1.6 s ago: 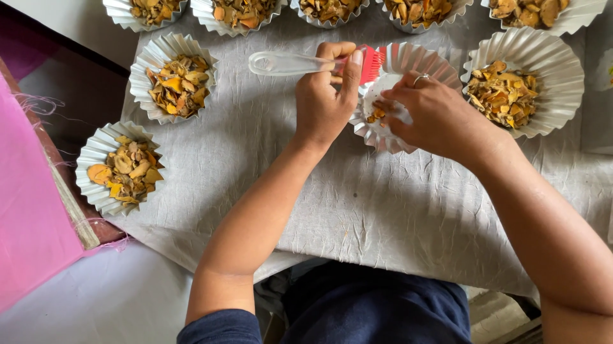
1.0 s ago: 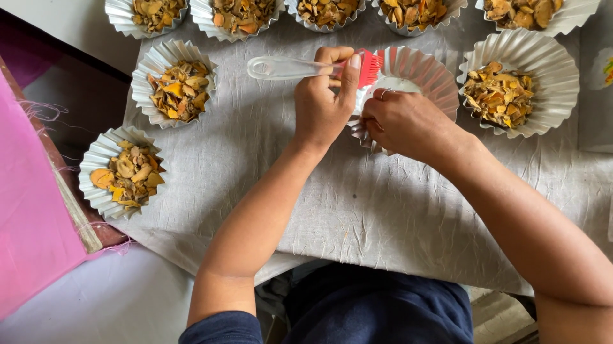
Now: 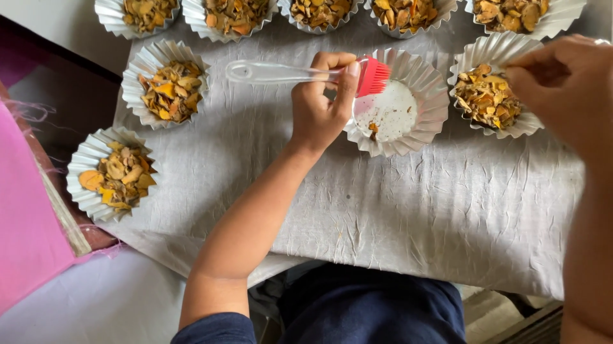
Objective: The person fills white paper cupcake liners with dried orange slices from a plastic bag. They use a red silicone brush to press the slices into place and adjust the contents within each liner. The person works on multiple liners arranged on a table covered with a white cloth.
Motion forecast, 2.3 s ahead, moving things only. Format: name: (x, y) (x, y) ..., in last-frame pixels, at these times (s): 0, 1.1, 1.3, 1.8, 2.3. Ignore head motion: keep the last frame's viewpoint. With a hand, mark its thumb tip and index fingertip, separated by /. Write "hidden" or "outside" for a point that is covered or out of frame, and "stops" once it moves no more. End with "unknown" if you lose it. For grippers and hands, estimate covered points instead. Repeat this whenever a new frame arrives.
red silicone brush with clear handle: (311, 75) (309, 81) (323, 89) (297, 73) outside
left hand: (354, 71)/(357, 68) (351, 72)/(354, 65) (368, 88)/(372, 82) (337, 59)/(336, 51) outside
right hand: (514, 71)/(516, 66) (399, 99)/(389, 100) (410, 86)/(413, 77) (513, 94)/(522, 109) (420, 166)/(406, 156)

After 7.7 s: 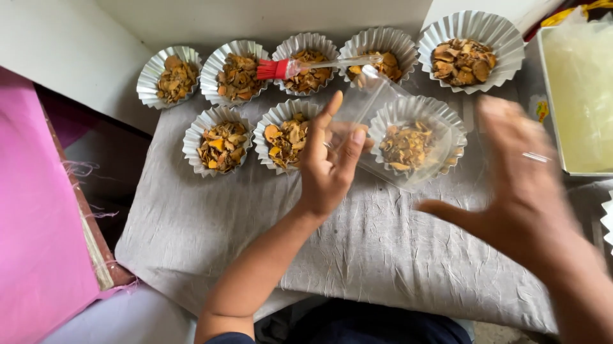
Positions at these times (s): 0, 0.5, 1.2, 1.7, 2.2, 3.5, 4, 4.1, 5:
fluted cup of dried slices: (417, 139) (417, 139) (418, 136) (420, 134) (377, 132) (372, 129) stops
small clear plastic bag: (391, 124) (378, 128) (399, 138) (492, 85) (431, 112) (400, 120) (396, 120) (397, 119) (405, 109)
left hand: (359, 135)/(341, 99) (354, 146)/(364, 132) (383, 150)/(407, 135) (394, 161)/(396, 143) (344, 170)/(351, 166) (374, 105)/(377, 91) (385, 119)/(379, 103) (388, 116)/(378, 93) (357, 99)/(363, 90)
right hand: (432, 211)/(493, 102) (365, 167)/(396, 83) (380, 172)/(397, 91) (454, 125)/(490, 43) (412, 149)/(419, 75) (380, 156)/(396, 87) (377, 154)/(394, 87) (376, 153)/(394, 87) (386, 149)/(408, 75)

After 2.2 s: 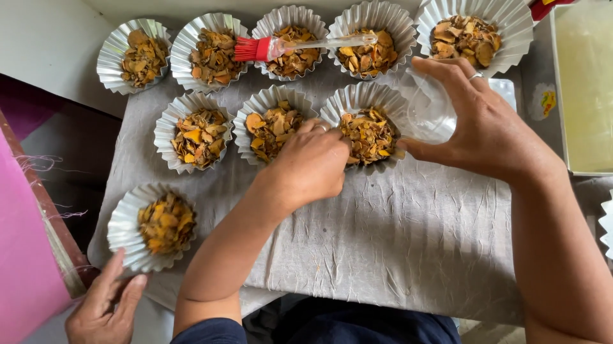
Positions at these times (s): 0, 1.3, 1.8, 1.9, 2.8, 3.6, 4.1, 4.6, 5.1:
small clear plastic bag: (426, 107) (391, 113) (387, 112) (388, 112) (396, 102) (403, 106) (386, 119) (397, 105) (409, 100)
left hand: (330, 167)/(337, 162) (362, 98)/(365, 82) (374, 114)/(367, 95) (378, 112)/(367, 83) (342, 90)/(350, 79) (350, 128)/(354, 130) (370, 115)/(375, 117) (364, 84)/(376, 71) (374, 143)/(381, 124)
right hand: (404, 149)/(414, 63) (368, 154)/(387, 75) (365, 151)/(384, 75) (365, 150)/(385, 74) (376, 146)/(401, 62) (385, 147)/(400, 71) (362, 154)/(382, 75) (374, 146)/(404, 60) (386, 136)/(410, 57)

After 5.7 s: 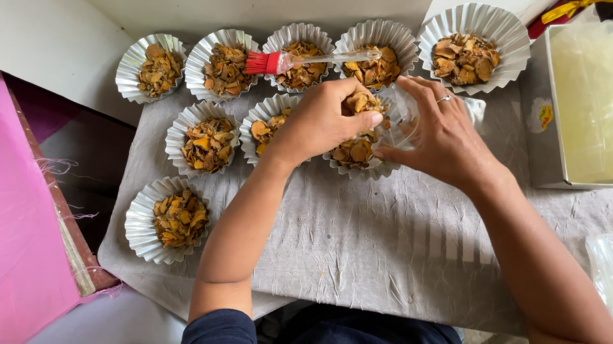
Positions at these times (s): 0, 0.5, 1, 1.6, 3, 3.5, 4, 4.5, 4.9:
small clear plastic bag: (400, 118) (397, 116) (401, 116) (404, 114) (412, 118) (399, 125) (398, 125) (415, 113) (416, 117)
left hand: (379, 119)/(361, 118) (377, 104)/(384, 93) (349, 150)/(354, 149) (372, 93)/(376, 77) (356, 135)/(372, 135) (390, 117)/(388, 102) (391, 118)/(379, 123) (379, 115)/(378, 112) (350, 152)/(370, 135)
right hand: (381, 157)/(400, 81) (376, 156)/(399, 80) (380, 158)/(400, 79) (381, 149)/(407, 76) (395, 156)/(414, 83) (377, 162)/(395, 87) (377, 156)/(396, 87) (397, 142)/(424, 67) (396, 146)/(414, 71)

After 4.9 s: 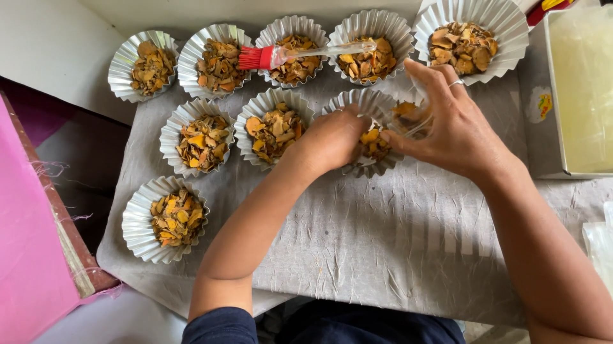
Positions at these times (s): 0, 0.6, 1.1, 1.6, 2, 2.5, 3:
small clear plastic bag: (410, 109) (408, 112) (404, 116) (401, 111) (404, 112) (430, 101) (425, 106)
left hand: (345, 146)/(365, 128) (347, 138)/(371, 130) (378, 100)/(383, 85) (389, 109)/(401, 105) (409, 128)/(406, 100) (381, 151)/(385, 127) (367, 143)/(383, 130)
right hand: (390, 139)/(406, 61) (390, 146)/(403, 67) (381, 150)/(399, 71) (376, 145)/(395, 69) (383, 147)/(398, 68) (402, 128)/(433, 46) (397, 138)/(419, 60)

